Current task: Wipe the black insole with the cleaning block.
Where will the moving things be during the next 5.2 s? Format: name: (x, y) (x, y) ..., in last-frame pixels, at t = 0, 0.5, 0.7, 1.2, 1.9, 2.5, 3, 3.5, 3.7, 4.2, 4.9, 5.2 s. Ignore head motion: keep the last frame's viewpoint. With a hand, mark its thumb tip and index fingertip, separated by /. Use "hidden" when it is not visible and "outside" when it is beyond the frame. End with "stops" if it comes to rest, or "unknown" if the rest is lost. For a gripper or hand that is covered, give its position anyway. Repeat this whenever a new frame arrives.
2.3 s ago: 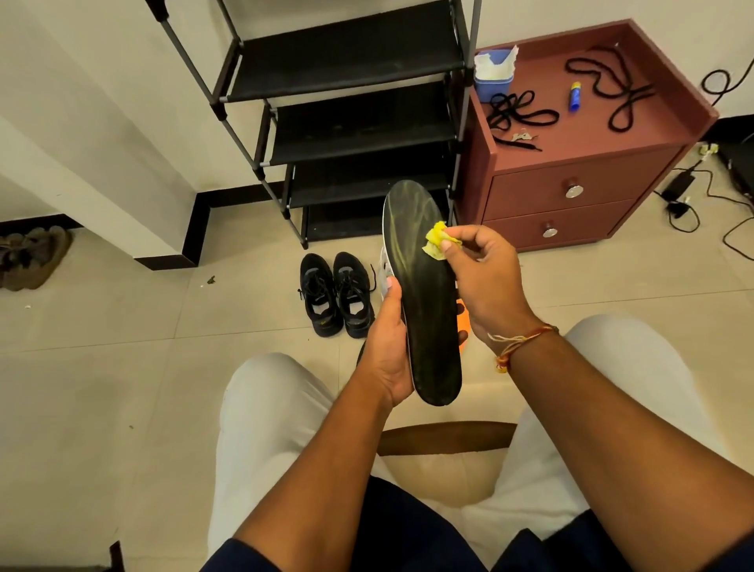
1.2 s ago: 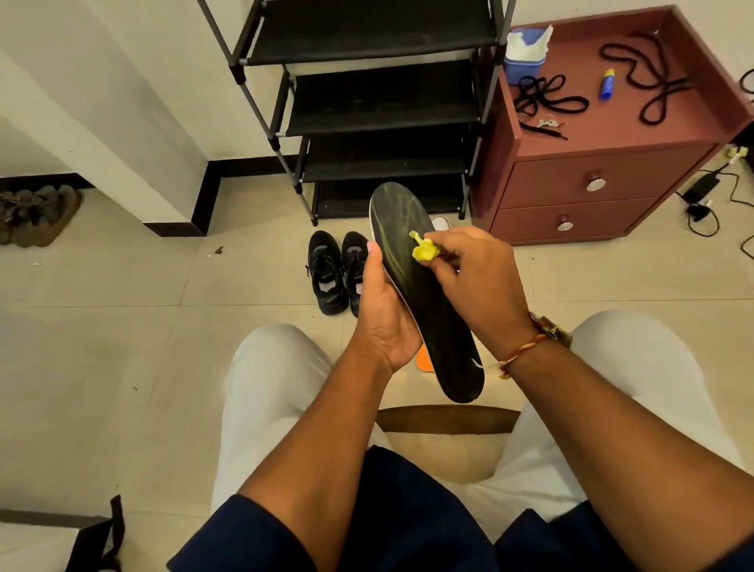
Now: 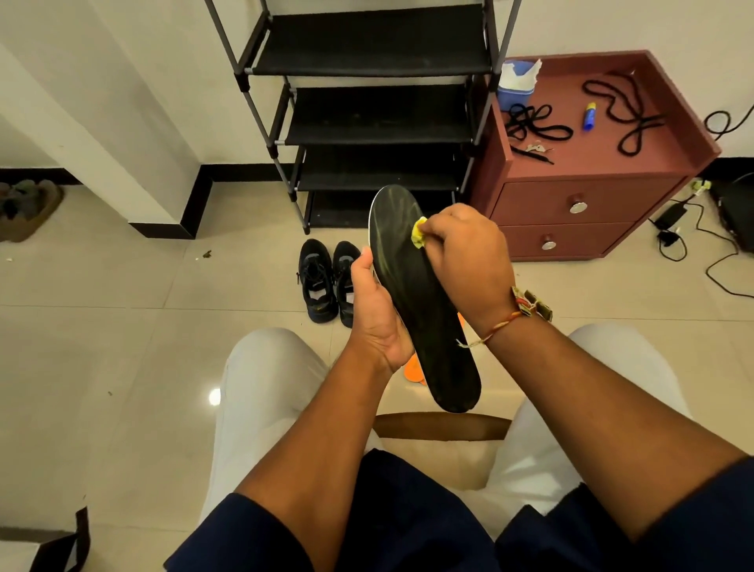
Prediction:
black insole: (424, 301) (427, 306) (421, 319) (430, 308) (423, 303) (418, 298) (442, 296) (448, 324) (438, 320) (402, 288) (402, 221) (418, 235)
yellow cleaning block: (418, 232) (404, 219) (374, 251) (389, 197) (409, 199) (419, 193) (416, 206) (395, 207) (376, 218) (372, 244) (362, 240) (373, 269)
left hand: (376, 247)/(429, 247) (379, 247)/(443, 254) (373, 249)/(430, 252) (387, 247)/(455, 262) (376, 247)/(443, 250) (367, 238)/(441, 247) (387, 233)/(408, 219) (383, 234)/(408, 224) (378, 237)/(407, 224) (348, 236)/(405, 235) (347, 234)/(395, 232) (342, 234)/(384, 232)
right hand: (427, 232)/(424, 232) (409, 218)/(407, 220) (386, 258)/(376, 254) (396, 193)/(391, 189) (416, 196)/(413, 197) (427, 186)/(421, 185) (420, 202)/(419, 188) (403, 207)/(398, 201) (387, 226)/(380, 221) (382, 256)/(370, 256) (375, 252)/(365, 254) (385, 279)/(379, 279)

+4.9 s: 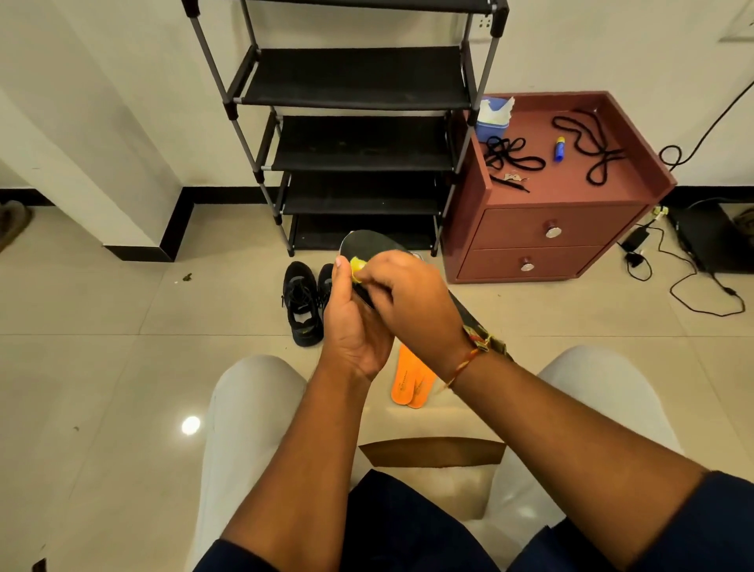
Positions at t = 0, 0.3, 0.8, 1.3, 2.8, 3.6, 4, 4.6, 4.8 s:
black insole: (395, 250) (410, 263) (408, 302) (396, 298) (392, 291) (378, 276) stops
yellow cleaning block: (357, 269) (368, 297) (410, 264) (403, 254) (382, 231) (377, 257) (380, 309) (409, 294) (410, 299)
left hand: (341, 263)/(387, 260) (337, 262)/(376, 260) (334, 260)/(369, 248) (357, 258)/(411, 261) (352, 255)/(407, 261) (339, 258)/(388, 263) (336, 259)/(369, 256) (330, 258)/(368, 259) (331, 258)/(381, 258)
right hand: (370, 281)/(360, 282) (380, 307)/(373, 306) (412, 264)/(415, 265) (404, 248)/(409, 245) (395, 232)/(386, 225) (395, 263)/(393, 262) (397, 314)/(385, 310) (422, 292)/(408, 288) (428, 291)/(410, 284)

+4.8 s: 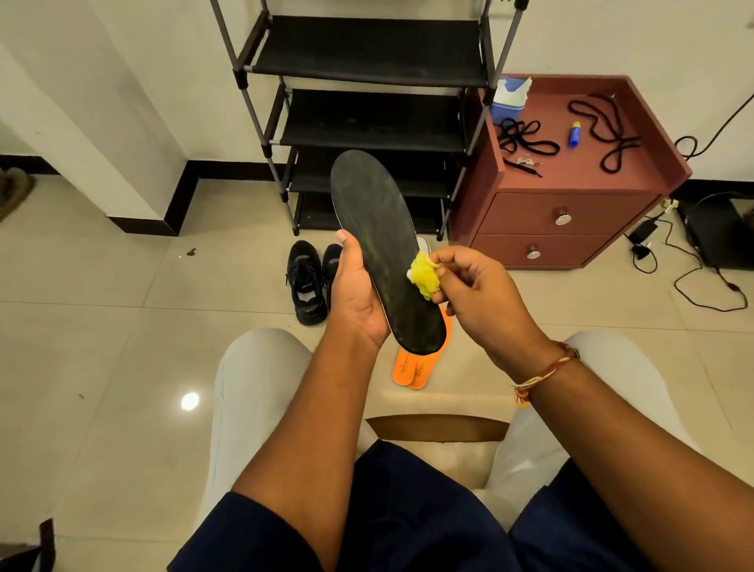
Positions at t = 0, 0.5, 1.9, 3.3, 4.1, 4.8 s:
black insole: (390, 251) (392, 246) (393, 248) (359, 235) (421, 274) (413, 253)
yellow cleaning block: (423, 274) (416, 274) (406, 273) (414, 302) (398, 212) (432, 235)
left hand: (345, 230)/(394, 233) (367, 228)/(424, 236) (361, 229)/(425, 238) (326, 225)/(403, 219) (383, 231)/(459, 248) (369, 227)/(442, 241)
right hand: (441, 267)/(424, 259) (409, 281)/(419, 266) (424, 265)/(407, 254) (432, 319)/(414, 306) (414, 211)/(398, 210) (442, 248)/(431, 241)

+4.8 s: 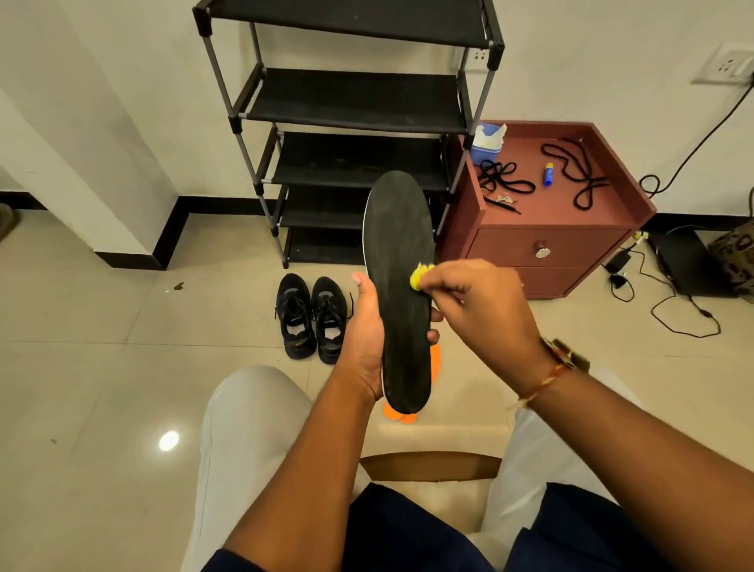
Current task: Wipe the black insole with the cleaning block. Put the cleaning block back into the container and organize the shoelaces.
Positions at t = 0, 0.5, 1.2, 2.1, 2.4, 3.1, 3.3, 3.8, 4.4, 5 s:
black insole: (402, 292) (421, 299) (425, 308) (378, 286) (371, 296) (388, 355) (380, 382) (369, 391) (370, 399) (370, 399)
yellow cleaning block: (419, 276) (427, 246) (410, 211) (385, 350) (436, 328) (416, 368) (415, 354) (413, 325) (411, 295) (534, 100)
left hand: (359, 268)/(429, 280) (395, 273)/(441, 288) (400, 274)/(452, 296) (346, 274)/(397, 280) (338, 282)/(366, 284) (379, 341)/(379, 339) (379, 368)/(369, 366) (370, 391)/(357, 387) (399, 299)/(390, 288) (491, 152)/(485, 140)
right hand: (429, 288)/(419, 282) (436, 250)/(429, 244) (422, 213)/(413, 206) (398, 359)/(388, 352) (443, 324)/(426, 311) (405, 353)/(407, 362) (395, 374)/(400, 385) (378, 389)/(384, 399) (407, 304)/(407, 295) (535, 99)/(537, 106)

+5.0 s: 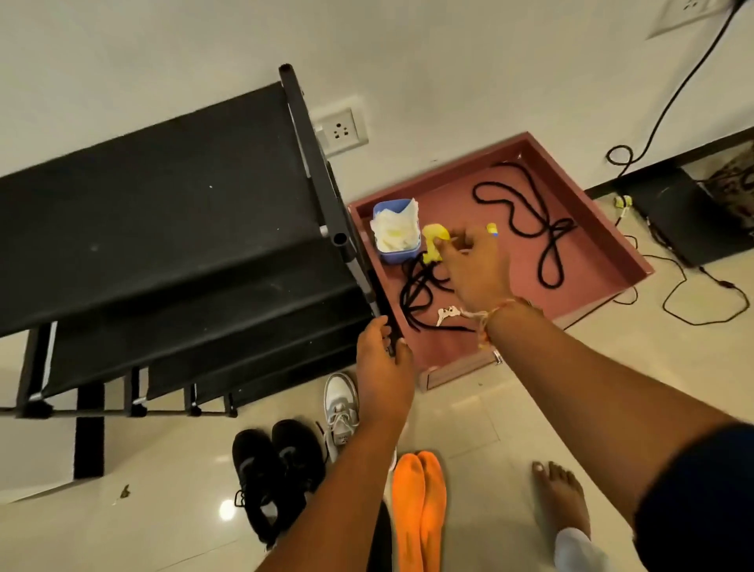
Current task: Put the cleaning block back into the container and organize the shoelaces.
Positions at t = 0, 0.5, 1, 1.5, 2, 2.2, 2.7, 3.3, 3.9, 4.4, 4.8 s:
yellow cleaning block: (435, 239) (401, 232) (384, 289) hidden hidden hidden hidden hidden hidden hidden hidden
white and grey sneaker: (374, 426) (374, 426) (374, 426) (374, 426) (374, 426) (373, 424) (365, 509) (305, 541) (318, 529) (339, 518) (331, 520)
left hand: (400, 340)/(387, 314) (378, 363)/(366, 342) (341, 475)/(338, 460) outside (366, 507)/(357, 501) (370, 499)/(360, 493) (369, 533)/(347, 516) (293, 563)/(284, 560) (294, 534)/(289, 524) (321, 523)/(316, 520) (231, 534)/(245, 519)
right hand: (436, 234)/(442, 241) (412, 240)/(413, 233) (366, 447)/(363, 454) (377, 555)/(384, 571) (368, 454)/(381, 466) (375, 450)/(395, 439) (391, 529)/(404, 520) (322, 546)/(325, 515) (364, 474)/(361, 479) (364, 514)/(344, 481) (372, 506)/(351, 476)

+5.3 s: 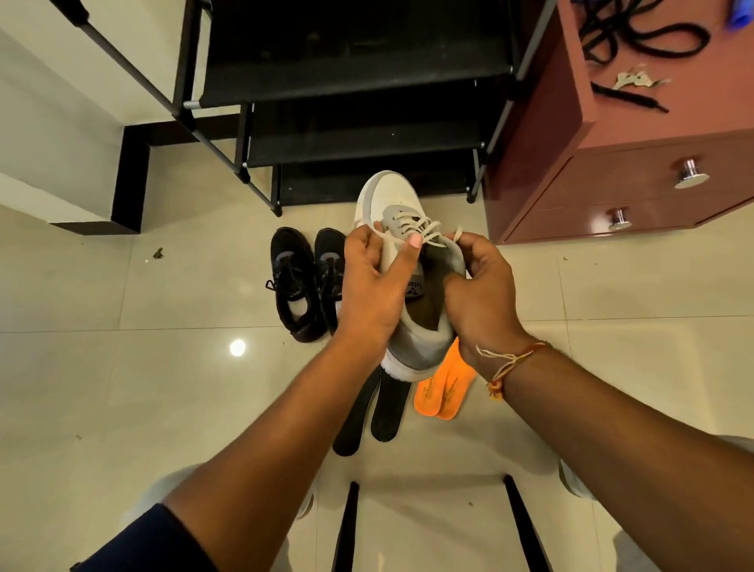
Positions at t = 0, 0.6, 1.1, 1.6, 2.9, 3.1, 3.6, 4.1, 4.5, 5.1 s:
white and grey sneaker: (412, 274) (432, 298) (436, 316) (430, 294) (435, 255) (436, 249) (434, 240) (434, 240) (434, 240) hidden
white and grey sneaker: (394, 251) (394, 251) (394, 251) (394, 251) (394, 251) (394, 251) (394, 251) (388, 247) (374, 227) (391, 230)
left hand: (414, 240)/(382, 227) (395, 249)/(400, 257) (412, 254)/(421, 258) (420, 252)/(419, 242) (416, 260)/(410, 261) (412, 260)/(406, 262) (400, 270)/(392, 269) (395, 268)/(390, 267) (396, 256)/(368, 256) (363, 241)/(364, 234)
right hand: (439, 269)/(439, 235) (446, 226)/(434, 239) (414, 266)/(410, 258) (441, 249)/(436, 260) (454, 246)/(455, 246) (449, 245)/(453, 243) (410, 276)/(418, 284) (395, 286)/(401, 287) (407, 290)/(416, 300) (404, 224)/(409, 212)

